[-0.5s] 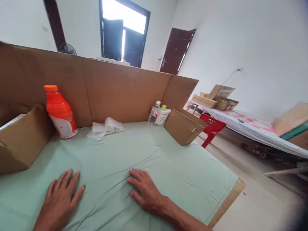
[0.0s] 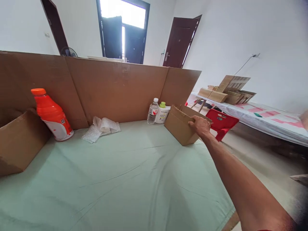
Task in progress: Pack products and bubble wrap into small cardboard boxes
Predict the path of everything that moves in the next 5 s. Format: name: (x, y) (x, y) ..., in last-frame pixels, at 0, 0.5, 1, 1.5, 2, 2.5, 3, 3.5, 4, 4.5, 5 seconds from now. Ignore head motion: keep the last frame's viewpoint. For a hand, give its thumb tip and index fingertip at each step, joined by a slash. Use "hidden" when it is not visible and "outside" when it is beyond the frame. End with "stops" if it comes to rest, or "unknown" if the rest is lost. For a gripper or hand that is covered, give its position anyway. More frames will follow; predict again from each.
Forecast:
cardboard box with purple tissue packs: (185, 125) (159, 198) (101, 194) (69, 160) (73, 160) (78, 159) (73, 161) (60, 169) stops
bubble wrap sheet: (108, 126) (108, 126) (108, 126) (108, 126) (107, 124) (88, 113) (144, 119) (117, 199) outside outside (86, 225)
right hand: (186, 119)/(188, 120) (199, 203)/(193, 189) (148, 183)/(140, 181) (120, 143)/(117, 143) (111, 127)/(110, 125) (82, 107)/(86, 111) (159, 110)/(162, 113) outside (121, 212)/(115, 202) outside (115, 197)/(118, 184)

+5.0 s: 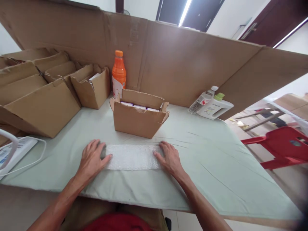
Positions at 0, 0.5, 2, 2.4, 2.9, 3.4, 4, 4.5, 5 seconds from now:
cardboard box with purple tissue packs: (139, 115) (139, 115) (139, 115) (139, 115) (145, 118) (71, 118) (65, 110) stops
bubble wrap sheet: (133, 157) (137, 163) (148, 106) (145, 106) (53, 104) stops
left hand: (108, 153)/(105, 144) (111, 158)/(110, 143) unknown
right hand: (155, 152)/(157, 146) (159, 161)/(161, 144) (165, 102)/(162, 106) (171, 104)/(166, 107) (156, 129)/(157, 128) (100, 119)/(100, 105) (102, 139)/(100, 129) (95, 130)/(94, 118) (141, 152)/(140, 143)

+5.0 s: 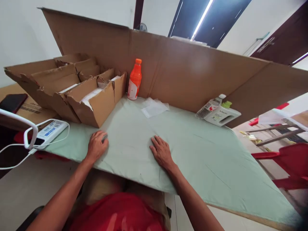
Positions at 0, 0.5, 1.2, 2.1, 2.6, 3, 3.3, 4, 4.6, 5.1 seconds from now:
bubble wrap sheet: (91, 96) (91, 96) (91, 96) (89, 94) (120, 61) (148, 98) (144, 91) (144, 91) (144, 91) hidden
small bubble wrap roll: hidden hidden hidden hidden hidden hidden hidden (118, 86) (149, 100) (146, 100)
left hand: (105, 139)/(108, 134) (104, 139)/(107, 135) (110, 138)/(112, 135) (120, 118)/(123, 114) stops
right hand: (150, 146)/(150, 139) (151, 147)/(151, 141) (154, 148)/(152, 141) (97, 95)/(101, 92) (135, 68)/(136, 72) (154, 102)/(154, 100) (144, 90)/(143, 91) (115, 85)/(113, 88) (154, 88)/(155, 88) (139, 88)/(137, 89)

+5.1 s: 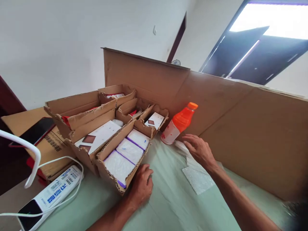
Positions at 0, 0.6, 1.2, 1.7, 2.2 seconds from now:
rolled bubble wrap: (118, 123) (117, 122) (131, 117) (147, 111) (179, 159)
right hand: (185, 141)/(181, 139) (119, 121)/(118, 121) (115, 122)/(115, 128) (165, 112)/(160, 112) (185, 168)/(181, 163)

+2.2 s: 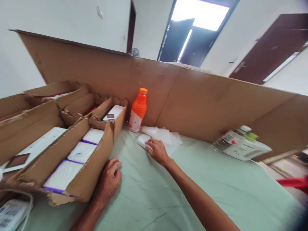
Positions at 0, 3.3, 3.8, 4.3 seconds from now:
folded bubble wrap piece: hidden hidden (0, 127) outside
right hand: (150, 146)/(147, 143) (17, 92)/(21, 94) (36, 113)/(38, 111) (8, 113)/(14, 110)

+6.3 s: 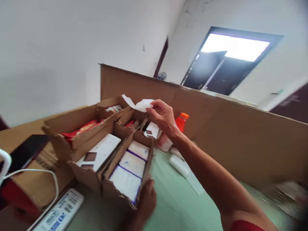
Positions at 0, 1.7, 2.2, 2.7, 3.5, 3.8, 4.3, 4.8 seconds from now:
cardboard box with purple tissue packs: (129, 172) (138, 188) (166, 217) outside (194, 209) (193, 206) (218, 223) (225, 207)
small bubble wrap piece: (138, 104) (196, 154) stops
long bubble wrap strip: (195, 184) (195, 184) (195, 184) (195, 184) (208, 177) (242, 206) outside outside
left hand: (152, 190)/(158, 183) outside unknown
right hand: (147, 106)/(147, 106) (158, 173)/(155, 170) outside outside (208, 180)/(204, 175) outside/(261, 223) outside outside

